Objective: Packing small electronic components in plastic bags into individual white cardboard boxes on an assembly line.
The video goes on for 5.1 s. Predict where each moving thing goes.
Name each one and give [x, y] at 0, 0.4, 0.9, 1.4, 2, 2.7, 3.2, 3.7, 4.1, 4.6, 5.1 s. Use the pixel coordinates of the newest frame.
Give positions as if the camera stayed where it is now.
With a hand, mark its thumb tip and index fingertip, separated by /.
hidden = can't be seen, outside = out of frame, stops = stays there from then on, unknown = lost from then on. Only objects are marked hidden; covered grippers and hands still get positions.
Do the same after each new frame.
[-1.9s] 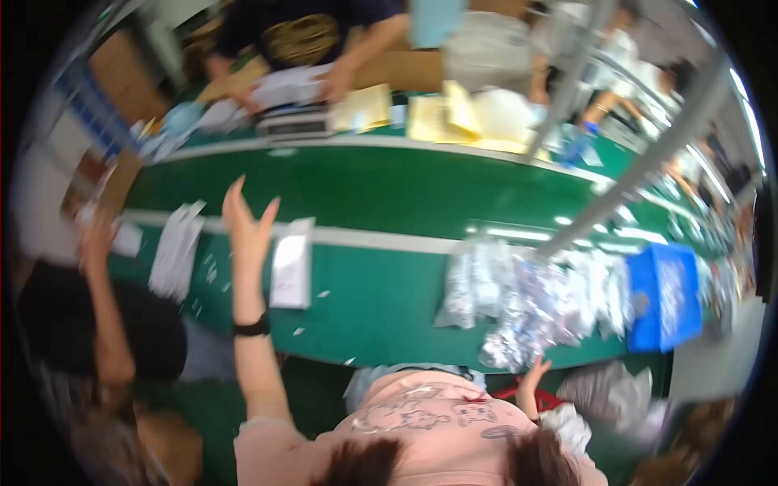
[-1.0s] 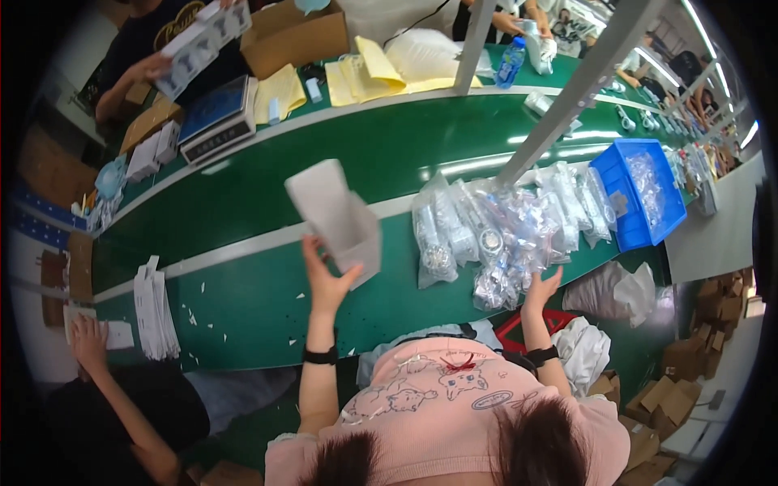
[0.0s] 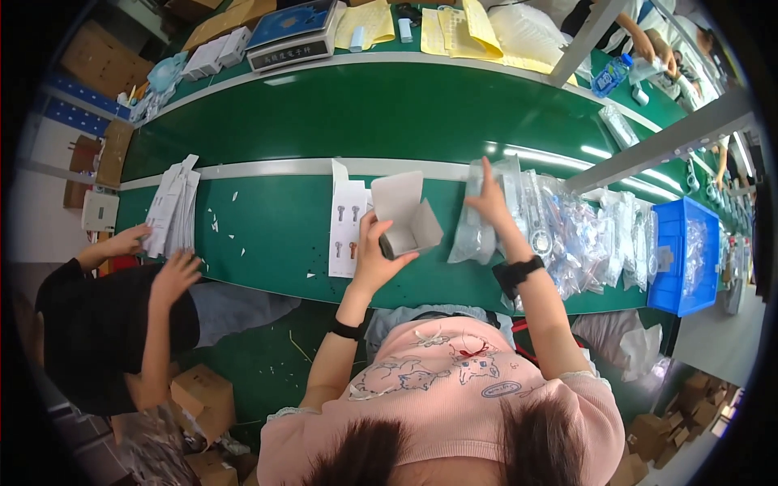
white cardboard box: [406, 221] [413, 206] [433, 214] [461, 216] [455, 219] [460, 214] [482, 45] [352, 56] stops
white cardboard box: [348, 226] [348, 226] [348, 226] [348, 226] [348, 226] [352, 224] [371, 239] [433, 190] [470, 188] [447, 229] [465, 225]
handheld fan in bubble bag: [474, 219] [463, 200] [432, 225] [460, 224] hidden hidden hidden hidden hidden hidden hidden
handheld fan in bubble bag: [617, 126] [617, 126] [617, 126] [617, 126] [617, 126] [617, 126] [617, 126] [561, 108] [560, 121] [493, 193] [478, 223]
small clear accessory bag: hidden hidden hidden hidden [467, 232] [462, 218] [481, 64] [467, 58] stops
left hand: [416, 254]/[387, 219] [427, 246]/[392, 227] [446, 244]/[404, 225] [458, 246]/[442, 218] [440, 211]/[429, 211] [367, 213]/[343, 186] [397, 241]/[399, 197] [435, 222]/[428, 172] [473, 225]/[454, 187] [469, 246]/[434, 220] [473, 259]/[441, 231]
right hand: [475, 197]/[493, 160] [483, 182]/[517, 165] [544, 208]/[543, 190] [553, 200]/[550, 189] [469, 241]/[472, 228] [459, 260]/[458, 222] [470, 106]/[494, 71] [544, 125]/[545, 93] [570, 116]/[587, 101] [490, 215]/[499, 187] [553, 203]/[552, 190]

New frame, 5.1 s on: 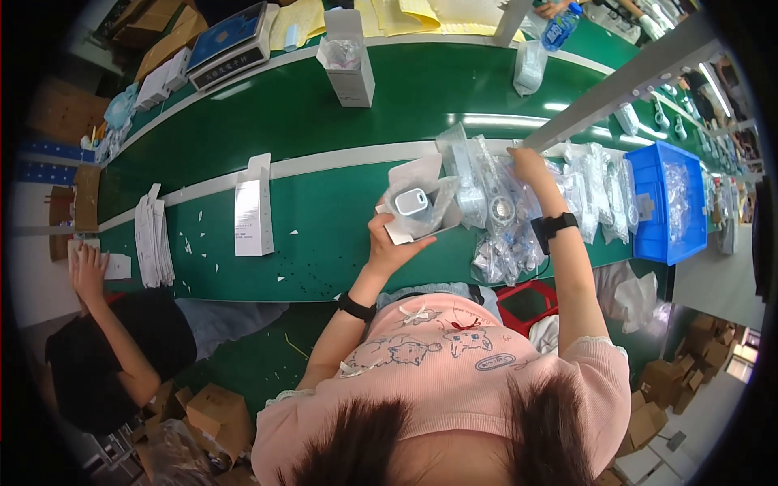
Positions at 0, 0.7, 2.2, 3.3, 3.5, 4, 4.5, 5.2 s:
white cardboard box: [416, 204] [409, 200] [372, 39] [336, 62] stops
white cardboard box: [253, 211] [253, 211] [345, 215] [407, 156] [392, 164] [392, 186] [383, 207] [371, 201]
handheld fan in bubble bag: [529, 67] [529, 67] [529, 67] [492, 97] [447, 127] [400, 190] [399, 211] hidden
small clear accessory bag: hidden [536, 149] [384, 45] hidden hidden hidden hidden hidden
small clear accessory bag: hidden hidden hidden hidden hidden hidden [503, 173] [382, 202]
left hand: [432, 237]/[391, 214] [421, 222]/[414, 197] [361, 244]/[327, 205] [422, 209]/[398, 166] [423, 205]/[386, 178] [418, 215]/[368, 198] [403, 220]/[385, 203] [371, 193]/[361, 187]
right hand: [516, 165]/[512, 152] [529, 156]/[537, 140] [389, 70]/[408, 21] [508, 81]/[526, 65] [451, 136]/[497, 112] [475, 185]/[481, 152] [502, 177]/[505, 153] [416, 229]/[402, 208]

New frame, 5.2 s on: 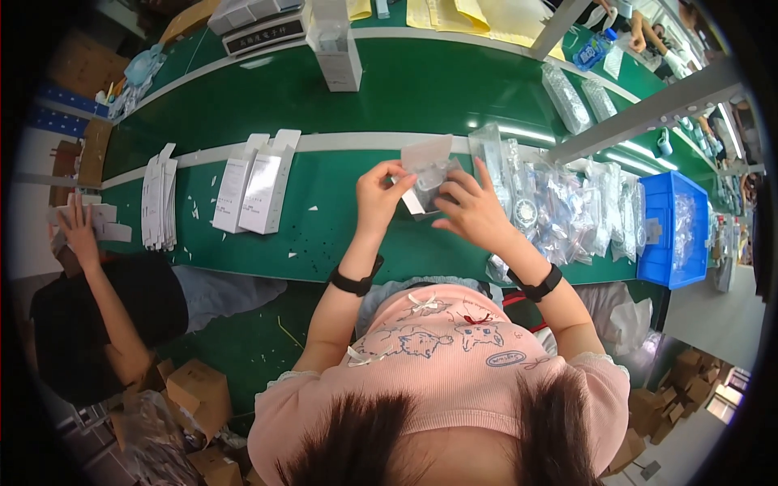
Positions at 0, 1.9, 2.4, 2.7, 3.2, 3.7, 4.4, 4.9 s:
white cardboard box: [428, 177] [338, 52] stops
white cardboard box: [267, 188] [452, 159] [440, 172] [419, 173] [427, 172] [419, 175] [408, 169] [437, 38]
white cardboard box: [233, 191] [233, 191] [233, 191] [233, 191] [233, 191] [233, 191] [322, 210] [350, 220]
handheld fan in bubble bag: [565, 97] [499, 125] [435, 181] [424, 184] hidden hidden [417, 176] [441, 49]
small clear accessory bag: [433, 182] [437, 46] hidden hidden hidden hidden hidden hidden
small clear accessory bag: hidden hidden hidden [542, 170] [458, 181] [422, 182] [406, 195] hidden
left hand: [410, 177]/[400, 169] [459, 195]/[431, 158] [443, 206]/[408, 182] [422, 199]/[407, 180] [417, 175]/[408, 174] [412, 176]/[403, 179] [346, 218]/[336, 175] [360, 232]/[358, 181]
right hand: [447, 220]/[439, 196] [526, 120]/[554, 110] [532, 163]/[531, 149] [542, 162]/[539, 158] [489, 169]/[491, 162] [439, 204]/[432, 195] [427, 211]/[428, 148] [446, 79]/[454, 38]

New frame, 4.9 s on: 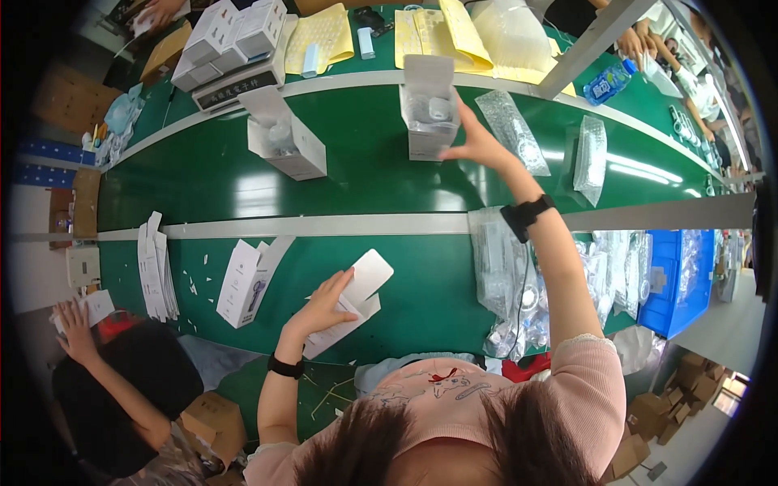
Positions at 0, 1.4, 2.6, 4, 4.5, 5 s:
white cardboard box: [429, 113] [250, 141] stops
white cardboard box: [345, 307] [430, 289] [443, 319] [426, 309] [439, 303] [551, 104]
white cardboard box: [247, 282] [247, 282] [247, 282] [247, 282] [257, 286] [343, 306]
handheld fan in bubble bag: [512, 131] [431, 278] [442, 259] hidden hidden hidden
small clear accessory bag: hidden hidden [592, 273] [423, 291] [437, 275] hidden
left hand: [356, 321]/[350, 267] [444, 305]/[403, 293] [431, 291]/[418, 288] [410, 278]/[399, 274] [278, 278]/[252, 247] [364, 313]/[345, 272]
right hand: [441, 148]/[449, 93] [597, 251]/[602, 242] [591, 278]/[595, 269] [439, 303]/[439, 294] [441, 306]/[458, 250] [540, 108]/[581, 90]

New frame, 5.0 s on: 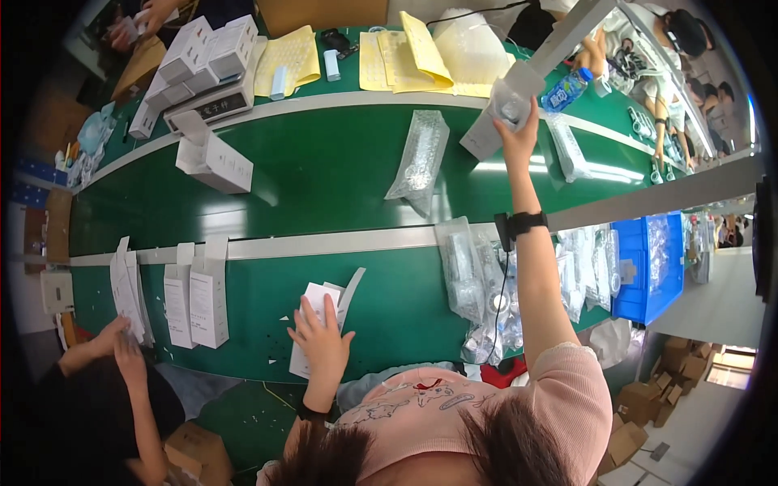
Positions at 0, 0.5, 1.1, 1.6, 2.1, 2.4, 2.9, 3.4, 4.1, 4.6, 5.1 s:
white cardboard box: [500, 115] [288, 137] stops
white cardboard box: [317, 328] [328, 333] [337, 287] [381, 325] [374, 337] [385, 316] [380, 323] [382, 327] [363, 302] [365, 307] [369, 327]
white cardboard box: [209, 301] [209, 301] [209, 301] [209, 301] [209, 301] [209, 301] [209, 301] [209, 301] [209, 301] [209, 301] [225, 304]
handheld fan in bubble bag: [418, 162] [395, 168] [430, 273] [439, 323] [389, 306] [385, 306] [383, 310] hidden hidden hidden hidden
small clear accessory bag: hidden hidden hidden hidden hidden hidden [512, 243] [429, 316] [366, 294] [364, 299] [377, 312]
left hand: [337, 333]/[315, 294] [333, 322]/[316, 291] [365, 309]/[298, 295] [382, 333]/[352, 294] [401, 324]/[358, 316] [397, 327]/[353, 321] [398, 332]/[353, 314] [370, 310]/[360, 312] [344, 302]/[339, 306] [348, 309]/[342, 310] [250, 312]/[230, 287]
right hand: [492, 120]/[530, 99] [390, 145]/[413, 116] [427, 267]/[437, 200] [440, 320]/[446, 263] [409, 321]/[420, 302] [506, 245]/[512, 228] [520, 243]/[517, 229] [458, 316]/[459, 297] [388, 334]/[384, 326] [391, 351]/[394, 338] [394, 340]/[383, 275]

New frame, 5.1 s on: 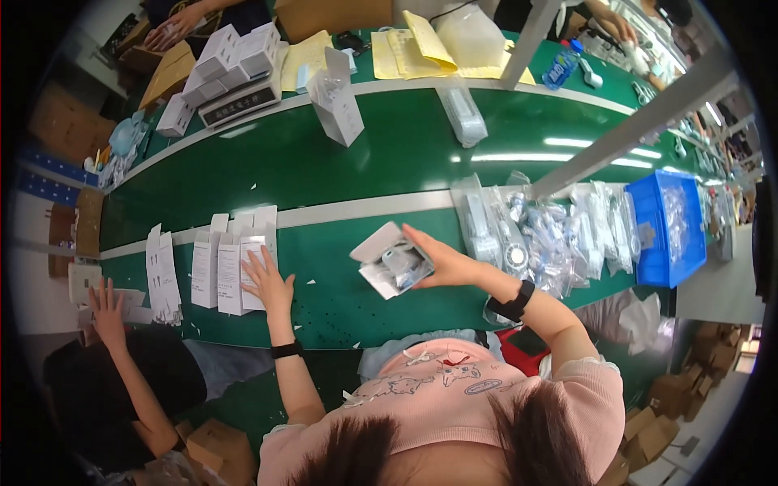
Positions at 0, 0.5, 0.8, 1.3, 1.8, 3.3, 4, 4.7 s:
white cardboard box: [393, 261] [387, 83] [367, 93] stops
white cardboard box: [258, 265] [319, 259] [312, 279] [348, 257] [417, 273] [400, 250] [402, 253] [482, 103]
white cardboard box: [230, 273] [230, 273] [230, 273] [230, 273] [230, 273] [230, 273] [230, 273] [378, 285]
handheld fan in bubble bag: [461, 113] [461, 113] [438, 120] [430, 168] [496, 226] [403, 251] [401, 254] hidden
small clear accessory bag: [402, 264] [392, 88] [372, 96] hidden hidden hidden hidden hidden
small clear accessory bag: hidden hidden hidden hidden hidden [432, 262] [410, 270] hidden
left hand: [282, 274]/[264, 248] [328, 293]/[310, 259] [310, 270]/[286, 247] [345, 263]/[325, 221] [426, 280]/[389, 238] [388, 251]/[378, 251] [335, 252]/[308, 232] [385, 297]/[363, 255]
right hand: [419, 288]/[407, 220] [389, 108]/[408, 61] [423, 119]/[431, 85] [428, 156]/[446, 120] [447, 240]/[504, 210] [439, 267]/[447, 257] [420, 276]/[420, 231] [475, 110]/[504, 79]

